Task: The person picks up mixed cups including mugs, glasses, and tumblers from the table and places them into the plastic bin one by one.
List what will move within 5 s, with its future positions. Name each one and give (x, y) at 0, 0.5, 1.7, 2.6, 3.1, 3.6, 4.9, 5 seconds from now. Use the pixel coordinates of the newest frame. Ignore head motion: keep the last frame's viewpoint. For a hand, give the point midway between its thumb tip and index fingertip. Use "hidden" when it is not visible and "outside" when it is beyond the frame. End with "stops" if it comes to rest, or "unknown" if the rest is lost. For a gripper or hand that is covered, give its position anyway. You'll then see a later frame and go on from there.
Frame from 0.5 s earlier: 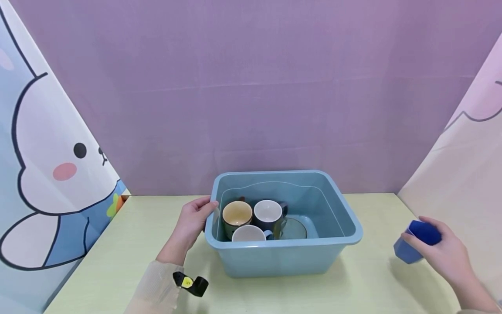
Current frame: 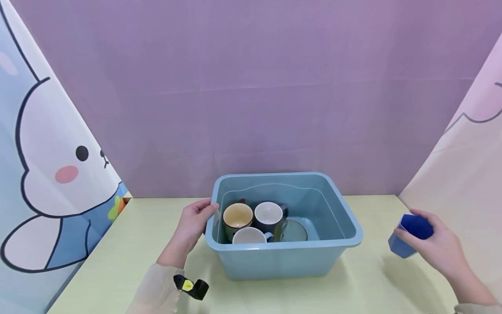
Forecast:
blue hexagonal plastic cup: (409, 236) (397, 227) (376, 208) (369, 191) (354, 184) (340, 182) (318, 197) (317, 197)
right hand: (405, 220) (391, 211) (368, 194) (361, 177) (346, 171) (333, 171) (312, 188) (311, 188)

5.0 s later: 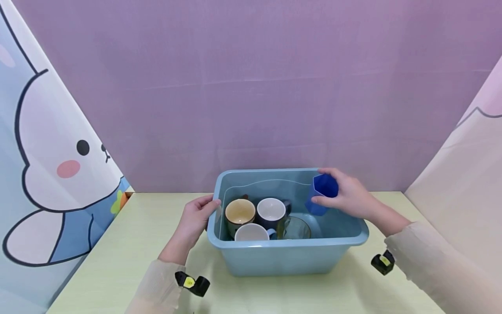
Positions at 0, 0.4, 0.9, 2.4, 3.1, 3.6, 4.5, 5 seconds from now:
blue hexagonal plastic cup: (322, 194) (318, 196) (314, 197) (304, 208) (302, 210) (302, 213) stops
right hand: (315, 185) (311, 188) (307, 189) (297, 202) (298, 207) (299, 211) stops

